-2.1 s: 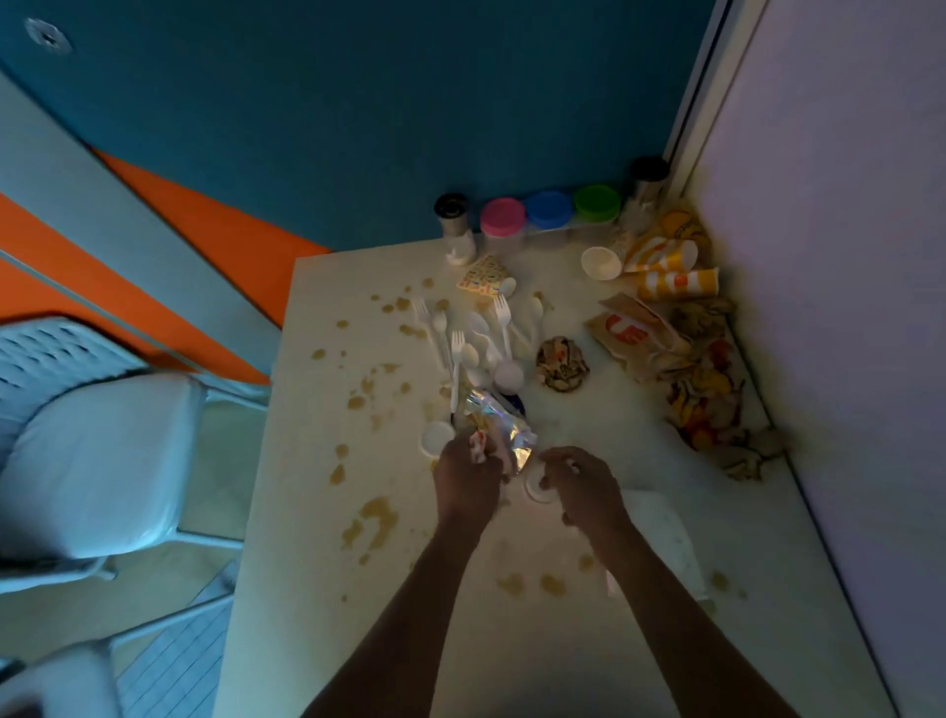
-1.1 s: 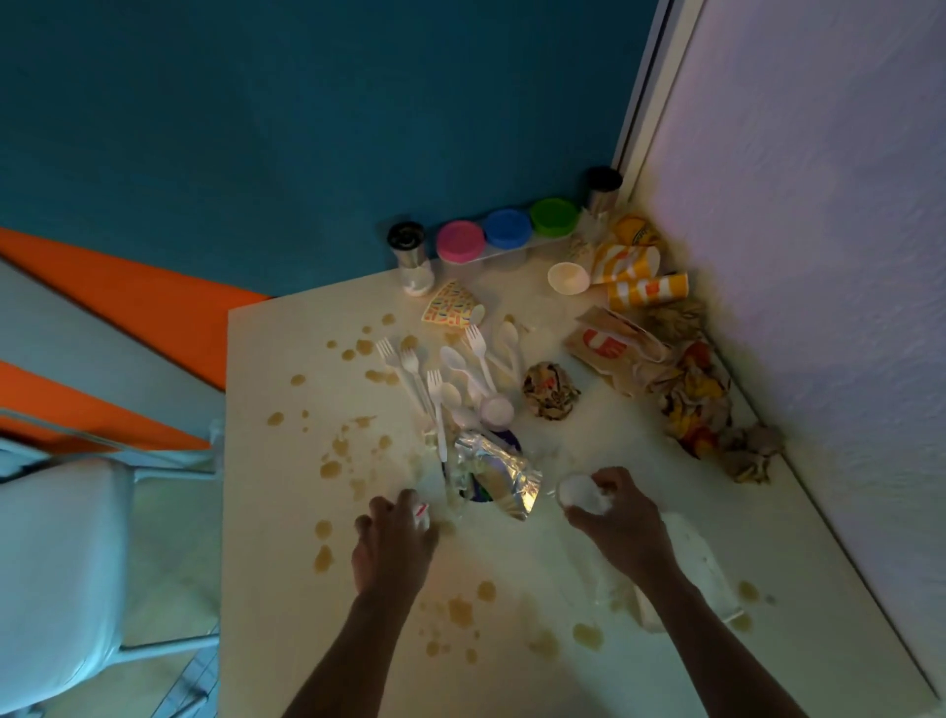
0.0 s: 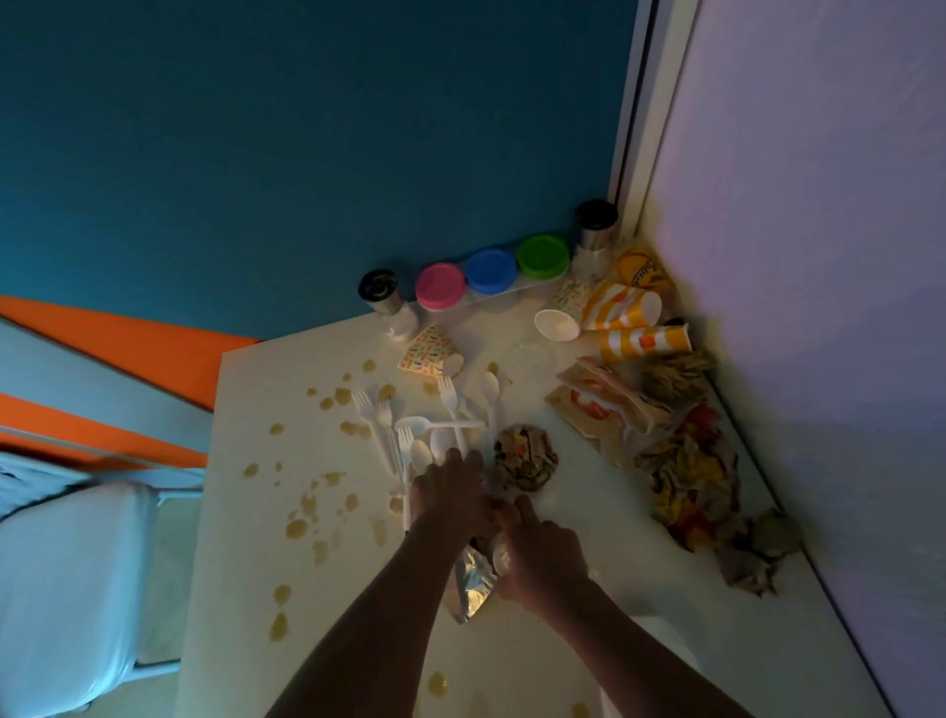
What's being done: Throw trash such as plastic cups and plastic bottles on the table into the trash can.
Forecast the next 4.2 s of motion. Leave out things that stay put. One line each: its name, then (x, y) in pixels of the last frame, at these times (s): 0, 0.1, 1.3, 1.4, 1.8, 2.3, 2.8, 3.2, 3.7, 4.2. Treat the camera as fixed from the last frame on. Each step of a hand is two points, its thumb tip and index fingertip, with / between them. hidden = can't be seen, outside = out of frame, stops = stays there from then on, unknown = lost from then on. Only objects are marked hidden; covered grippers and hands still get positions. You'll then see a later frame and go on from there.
small white plastic cup with clear lid: (503, 555) (503, 557) (631, 487) (637, 483) (584, 528) (527, 526) (525, 534) (547, 545) (455, 660) outside
small white plastic cup: hidden hidden (539, 355) (543, 356) (540, 352) (537, 362) (530, 364) (449, 444) (340, 619) (188, 683)
left hand: (494, 490)/(478, 463) (492, 485)/(478, 459) (555, 365)/(535, 342) (558, 372)/(539, 342) (554, 377)/(529, 335) (553, 395)/(525, 339) (541, 380)/(519, 352) (471, 463)/(436, 445) (356, 655)/(321, 646) outside/(153, 715)
right hand: (497, 577)/(498, 501) (497, 569)/(499, 500) (613, 513)/(613, 484) (620, 509)/(618, 480) (574, 561)/(566, 519) (520, 552)/(524, 494) (516, 556)/(530, 527) (526, 576)/(549, 553) (427, 697)/(460, 673) outside

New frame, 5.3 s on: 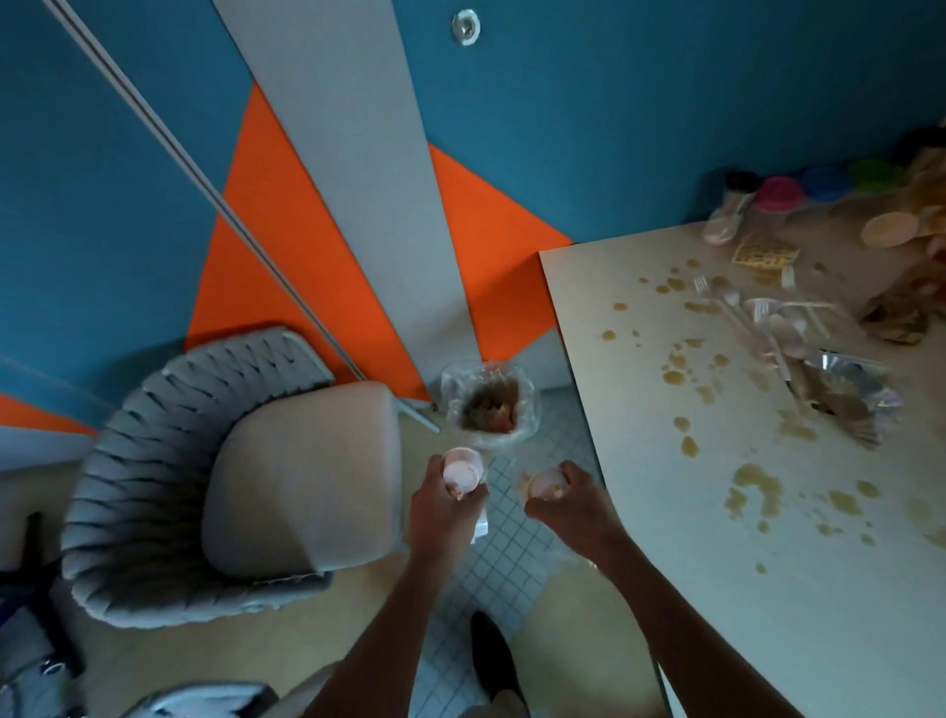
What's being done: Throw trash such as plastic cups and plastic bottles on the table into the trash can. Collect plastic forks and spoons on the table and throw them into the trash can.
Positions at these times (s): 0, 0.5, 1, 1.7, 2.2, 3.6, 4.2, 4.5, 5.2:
small white plastic cup with clear lid: (545, 484) (507, 425) (503, 387) (508, 414) hidden hidden hidden hidden hidden
small white plastic cup: (463, 469) (442, 403) (471, 363) (493, 409) hidden hidden hidden hidden hidden
silver foil wrapper: (848, 391) (848, 391) (848, 391) (848, 391) (848, 391) (848, 391) (848, 391) (863, 413) (843, 423)
left hand: (486, 486)/(464, 469) (457, 421)/(442, 410) (487, 360)/(474, 368) (498, 410)/(491, 410) (485, 390)/(481, 381) (796, 488)/(810, 459) (878, 451)/(882, 419) (903, 410)/(897, 372) (867, 413)/(871, 370)
right hand: (525, 504)/(548, 485) (485, 436)/(507, 426) (489, 392)/(499, 400) (499, 410)/(501, 415) (493, 380)/(503, 380) (915, 540)/(909, 521) outside outside outside

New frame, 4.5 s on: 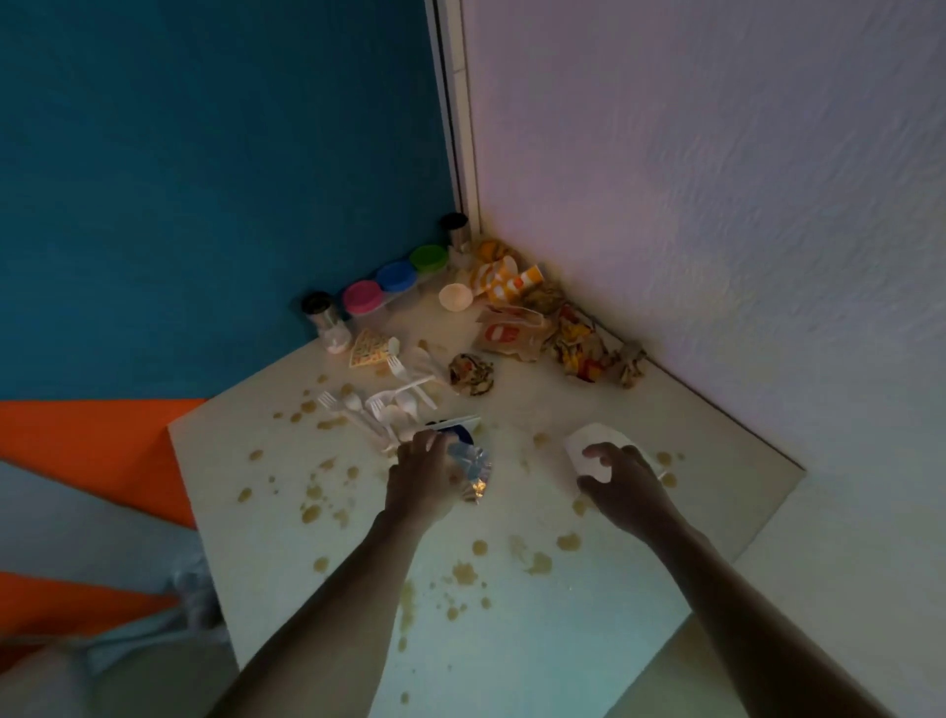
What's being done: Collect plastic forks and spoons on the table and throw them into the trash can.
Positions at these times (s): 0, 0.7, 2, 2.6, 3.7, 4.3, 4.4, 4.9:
silver foil wrapper: (469, 469) (468, 483) (490, 448) stops
white paper food sleeve: (599, 449) (596, 473) (551, 408) stops
bunch of white plastic forks and spoons: (350, 413) (350, 413) (348, 404) (351, 402) (380, 419) (375, 429) (384, 429) (352, 383)
bunch of white plastic forks and spoons: (409, 382) (409, 382) (424, 355) (421, 347) (419, 388) (423, 409) (428, 422) (438, 412)
left hand: (460, 473)/(453, 438) (464, 472)/(461, 429) (346, 405)/(337, 417) (359, 394)/(343, 411) (393, 424)/(376, 432) (381, 432)/(372, 437) (392, 435)/(381, 440) (355, 393)/(359, 398)
right hand: (581, 478)/(584, 452) (580, 465)/(583, 413) (425, 366)/(440, 360) (424, 351)/(428, 348) (425, 396)/(436, 386) (430, 414)/(439, 404) (436, 424)/(445, 414) (434, 405)/(446, 414)

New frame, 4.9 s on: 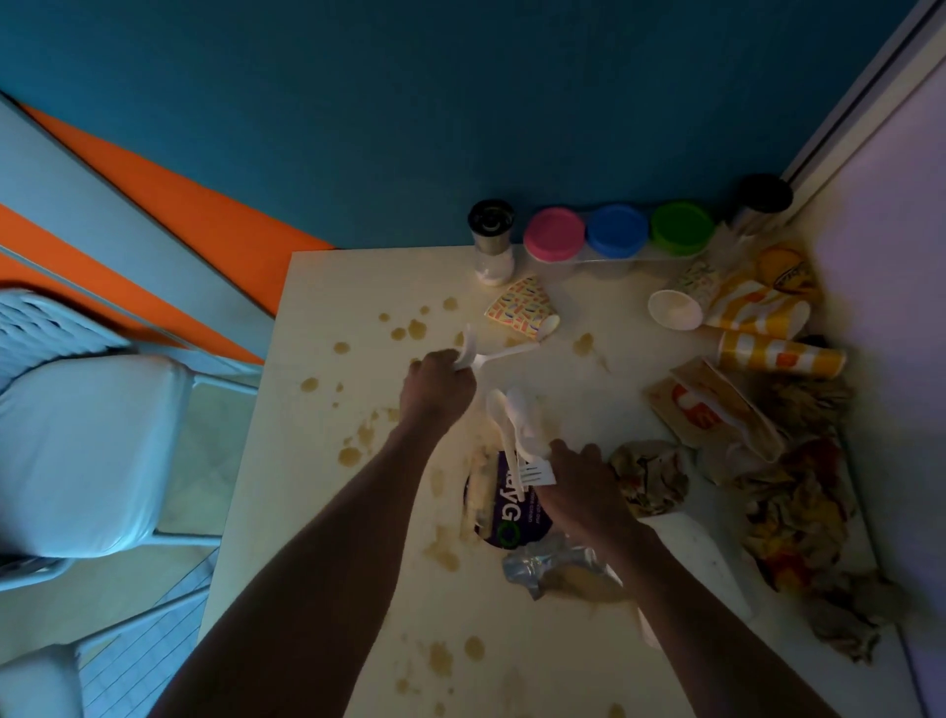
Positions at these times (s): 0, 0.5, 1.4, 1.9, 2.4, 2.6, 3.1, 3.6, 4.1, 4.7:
bunch of white plastic forks and spoons: (467, 352) (484, 337) (492, 419) (450, 457) (444, 555) (440, 571) (356, 562) (246, 685) outside (0, 538)
bunch of white plastic forks and spoons: (537, 465) (557, 425) (542, 411) (535, 439) (606, 549) (549, 623) (452, 649) outside outside (69, 570)
left hand: (461, 371)/(465, 374) (483, 356)/(470, 350) (507, 438)/(496, 446) (473, 468)/(473, 479) (480, 557)/(491, 578) (475, 583)/(486, 587) (388, 573)/(393, 597) (285, 697)/(276, 712) outside (8, 556)/(22, 560)
right hand: (534, 469)/(546, 466) (555, 458)/(553, 450) (514, 418)/(542, 412) (538, 453)/(557, 453) (561, 577)/(574, 587) (507, 665)/(504, 668) (392, 658)/(370, 676) outside outside (21, 583)/(35, 602)

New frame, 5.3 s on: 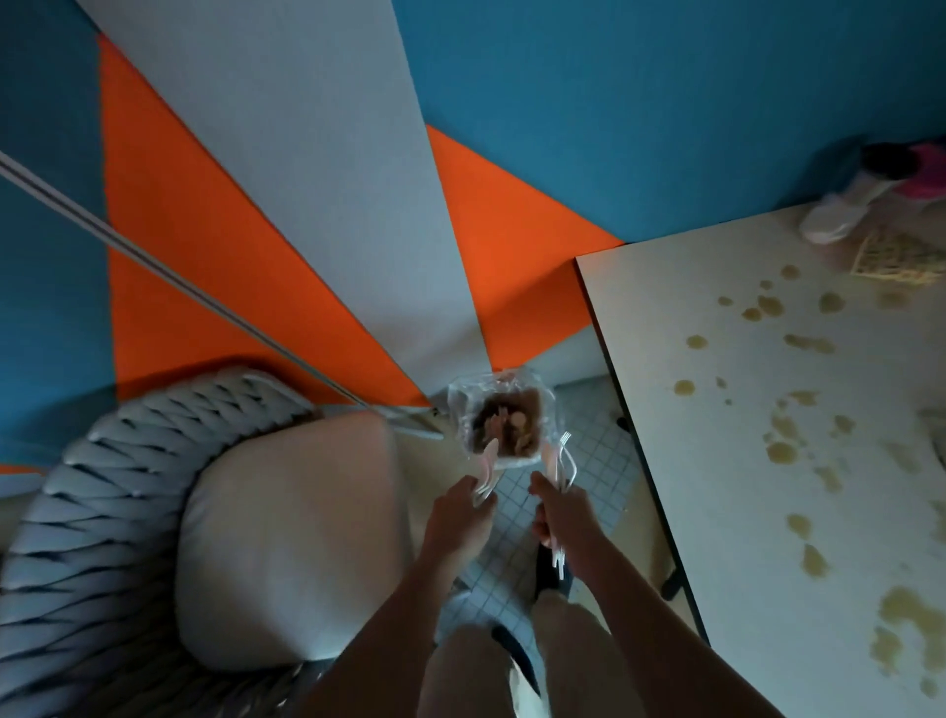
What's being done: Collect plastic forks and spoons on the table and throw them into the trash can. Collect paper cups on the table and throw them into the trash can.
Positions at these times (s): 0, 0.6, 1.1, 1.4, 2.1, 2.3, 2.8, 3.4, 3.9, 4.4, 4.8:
bunch of white plastic forks and spoons: (488, 472) (509, 402) (506, 412) (506, 412) (509, 429) (509, 429) (509, 429) hidden hidden hidden hidden
bunch of white plastic forks and spoons: (559, 469) (532, 407) (526, 413) (521, 412) (523, 430) (523, 430) (523, 430) hidden hidden hidden hidden
left hand: (494, 494)/(490, 494) (516, 414)/(509, 428) (509, 406)/(504, 414) (513, 419)/(507, 417) (500, 374)/(490, 335) (512, 363)/(494, 312) (590, 403)/(590, 314) outside outside outside outside
right hand: (533, 481)/(530, 498) (514, 415)/(511, 420) (520, 409)/(523, 414) (512, 413)/(510, 418) (542, 368)/(555, 342) (565, 363)/(585, 314) (648, 424)/(703, 352) outside outside outside outside

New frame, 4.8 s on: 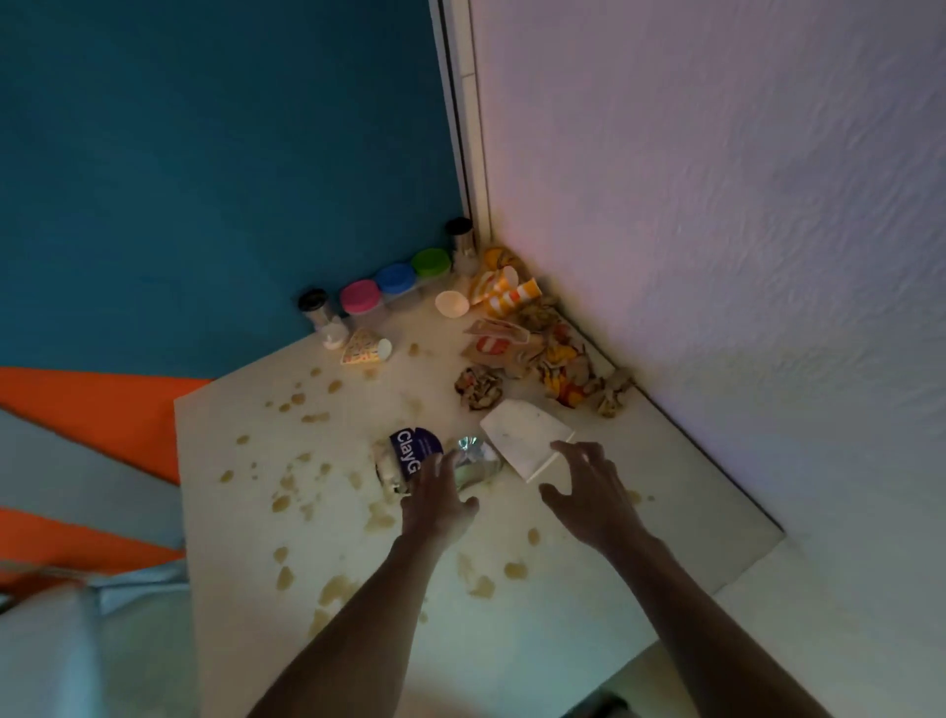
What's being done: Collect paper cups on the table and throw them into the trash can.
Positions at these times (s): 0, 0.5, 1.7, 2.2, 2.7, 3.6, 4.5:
flattened confetti-patterned paper cup: (365, 349) (365, 349) (402, 308) (470, 281) (456, 299) (437, 300) (396, 403)
confetti-patterned paper cup: (454, 301) (454, 301) (454, 301) (467, 304) (460, 322) (417, 314) (376, 393)
yellow striped paper cup: (514, 298) (514, 298) (500, 291) (477, 270) (477, 281) (478, 266) (483, 386)
flattened yellow striped paper cup: (494, 284) (494, 284) (493, 278) (530, 308) (517, 323) (519, 318) (523, 469)
left hand: (477, 500)/(463, 451) (475, 417)/(450, 402) (426, 311)/(406, 311) (486, 284)/(464, 280) (455, 290)/(447, 292) (443, 290)/(430, 289) (413, 395)/(393, 386)
right hand: (545, 486)/(555, 441) (522, 386)/(522, 355) (495, 299)/(489, 278) (488, 295)/(467, 266) (483, 302)/(488, 262) (482, 277)/(488, 259) (489, 409)/(497, 361)

